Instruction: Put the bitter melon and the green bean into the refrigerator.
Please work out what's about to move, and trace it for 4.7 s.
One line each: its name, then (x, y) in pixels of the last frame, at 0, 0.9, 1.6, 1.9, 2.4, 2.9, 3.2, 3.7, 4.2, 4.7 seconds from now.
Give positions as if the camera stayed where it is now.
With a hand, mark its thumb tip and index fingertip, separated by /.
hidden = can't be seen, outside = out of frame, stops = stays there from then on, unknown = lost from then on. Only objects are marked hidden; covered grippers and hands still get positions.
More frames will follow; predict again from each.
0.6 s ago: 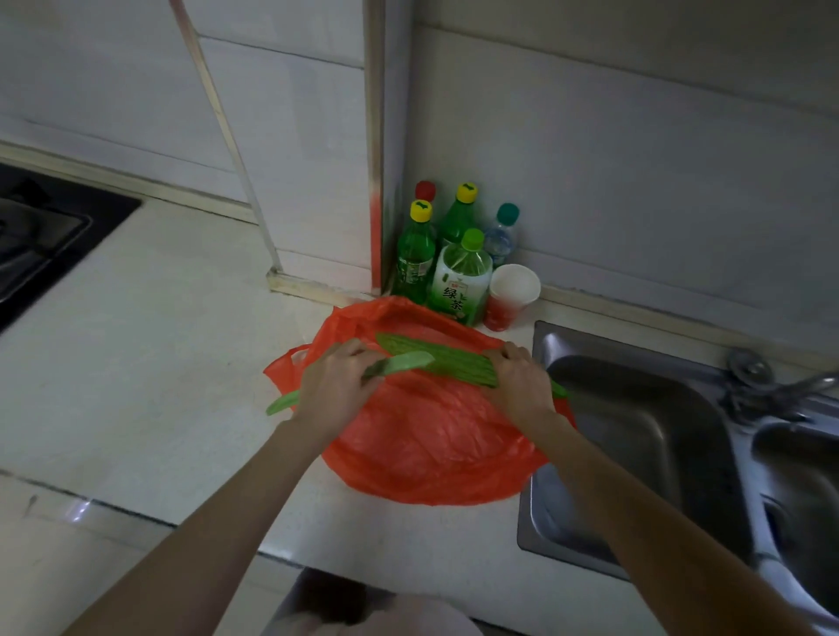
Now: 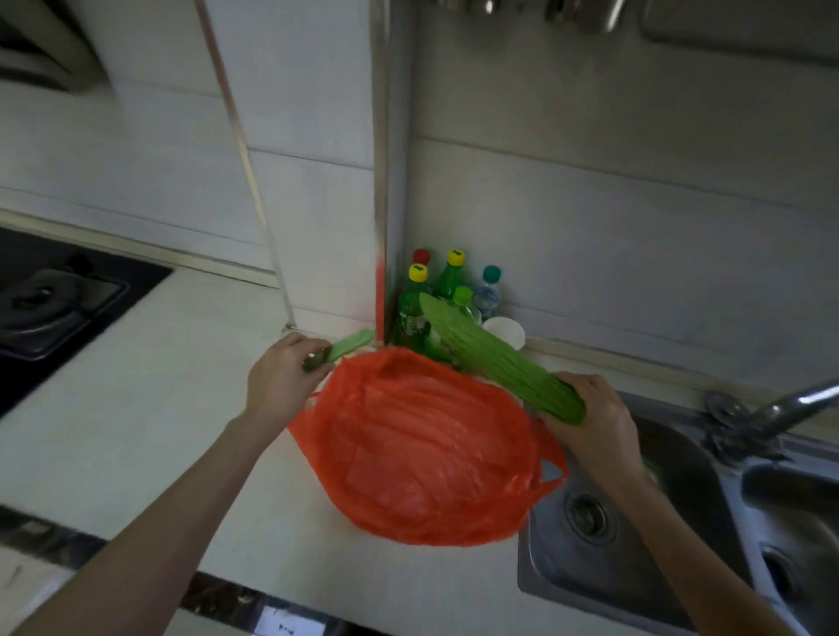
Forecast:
green bitter melon: (502, 359) outside outside hidden hidden hidden hidden hidden hidden hidden
green bean pod: (328, 354) outside hidden hidden hidden hidden hidden hidden hidden hidden
left hand: (333, 366)/(329, 348) outside unknown
right hand: (538, 413)/(550, 379) outside outside outside unknown

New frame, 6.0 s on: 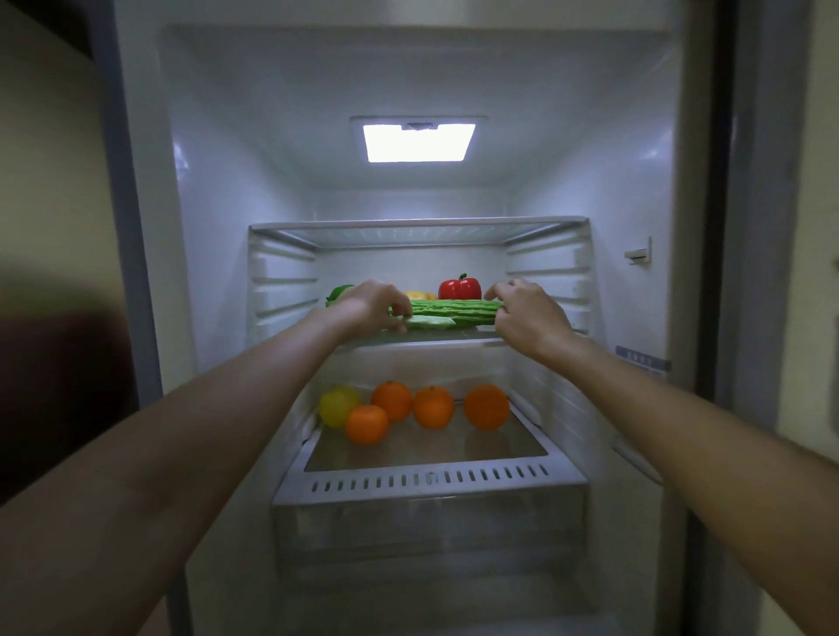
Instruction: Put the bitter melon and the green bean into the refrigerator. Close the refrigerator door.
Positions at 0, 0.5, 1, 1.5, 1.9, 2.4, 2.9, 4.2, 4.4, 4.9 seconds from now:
green bitter melon: (439, 311) (430, 313) (422, 314) (422, 314) (422, 314) (422, 314) (422, 314) hidden hidden hidden
green bean pod: (400, 321) (391, 329) (377, 337) (377, 337) (377, 337) (377, 337) (377, 337) hidden hidden hidden
left hand: (403, 328)/(410, 313) (397, 302)/(397, 301) (378, 353)/(365, 329) outside/(358, 577) unknown
right hand: (507, 309)/(488, 291) (499, 303)/(484, 297) (477, 346)/(481, 333) (594, 605)/(577, 515) unknown

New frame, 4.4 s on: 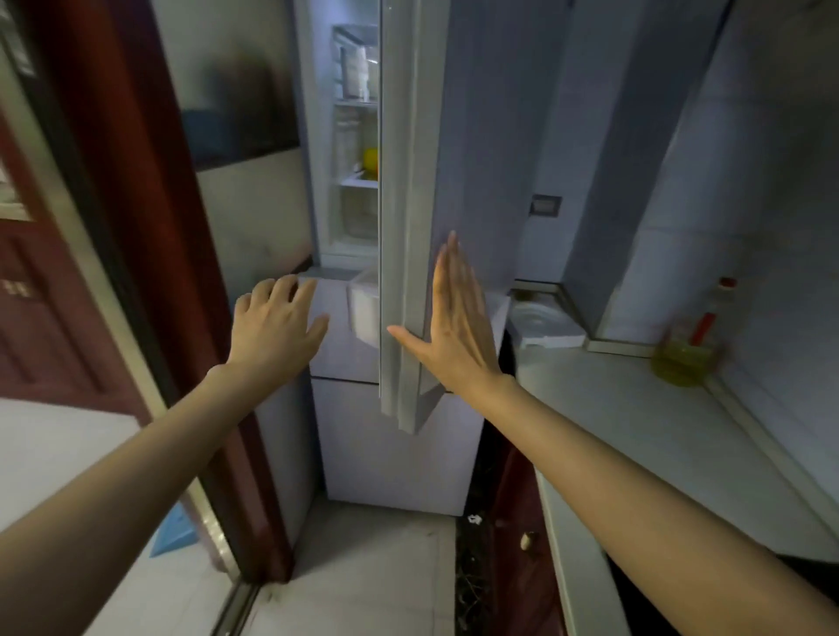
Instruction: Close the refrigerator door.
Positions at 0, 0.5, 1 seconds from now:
upper refrigerator door: (452, 203) (395, 153) (382, 128)
left hand: (322, 317)/(308, 287) (262, 278)/(247, 246) (253, 261)/(244, 231)
right hand: (390, 327)/(447, 247) (277, 265)/(309, 203) (253, 220)/(281, 165)

